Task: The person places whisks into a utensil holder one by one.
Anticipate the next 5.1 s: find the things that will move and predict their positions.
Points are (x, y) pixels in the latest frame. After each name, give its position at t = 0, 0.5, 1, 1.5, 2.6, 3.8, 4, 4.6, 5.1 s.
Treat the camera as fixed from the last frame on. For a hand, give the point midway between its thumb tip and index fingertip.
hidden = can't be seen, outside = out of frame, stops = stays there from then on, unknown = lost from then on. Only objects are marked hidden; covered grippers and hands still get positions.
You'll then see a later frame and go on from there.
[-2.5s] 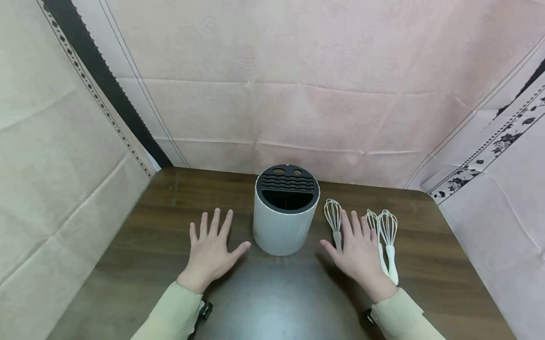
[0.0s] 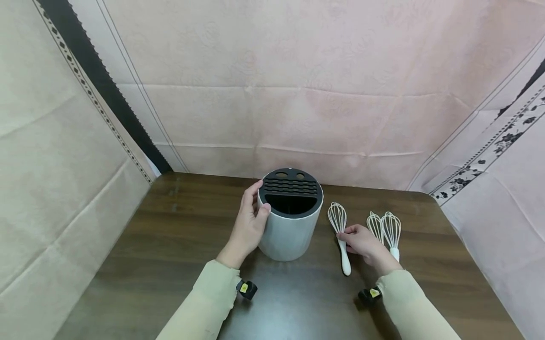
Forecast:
white whisk: (341, 233) (342, 233) (346, 225) (381, 193) (348, 180) (277, 190) (276, 190) (282, 199) (294, 205)
right hand: (339, 235) (339, 235) (342, 226) (372, 194) (343, 178) (279, 184) (278, 185) (280, 186) (322, 188)

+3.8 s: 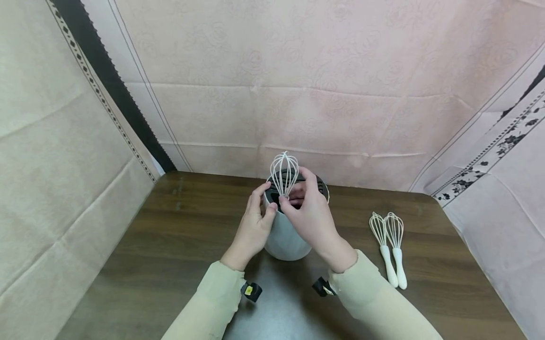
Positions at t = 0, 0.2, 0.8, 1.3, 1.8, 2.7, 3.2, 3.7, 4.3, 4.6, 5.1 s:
white whisk: (284, 189) (283, 189) (289, 198) (301, 204) stops
white whisk: (397, 246) (397, 246) (397, 246) (397, 246) (397, 246) (397, 246) (392, 245) (396, 245) (399, 245) (409, 242) (419, 209)
right hand: (287, 183) (286, 183) (288, 185) (330, 187) (371, 215) (392, 235) (397, 241) (395, 247) (396, 247) (406, 239) (410, 210)

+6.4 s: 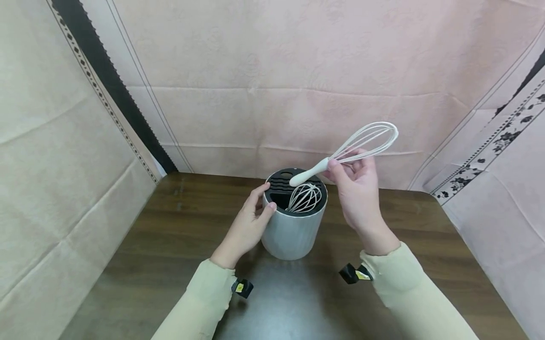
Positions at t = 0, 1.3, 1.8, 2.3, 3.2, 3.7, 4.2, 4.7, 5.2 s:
white whisk: (341, 156) (305, 174) (282, 190) stops
white whisk: (374, 236) (374, 236) (374, 236) (374, 236) (374, 236) (378, 241) (379, 234) (381, 191) (359, 165)
right hand: (335, 155) (301, 171) (296, 174) (326, 173) (381, 222) (382, 237) (383, 229) (390, 195) (377, 170)

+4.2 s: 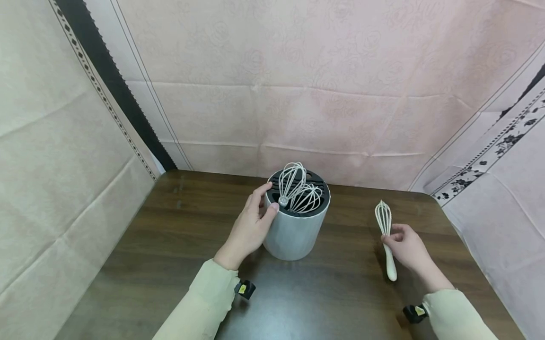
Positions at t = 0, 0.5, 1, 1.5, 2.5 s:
white whisk: (387, 237) (402, 196) (402, 175) (352, 178) (321, 196)
right hand: (385, 230) (395, 197) (384, 171) (346, 178) (324, 185)

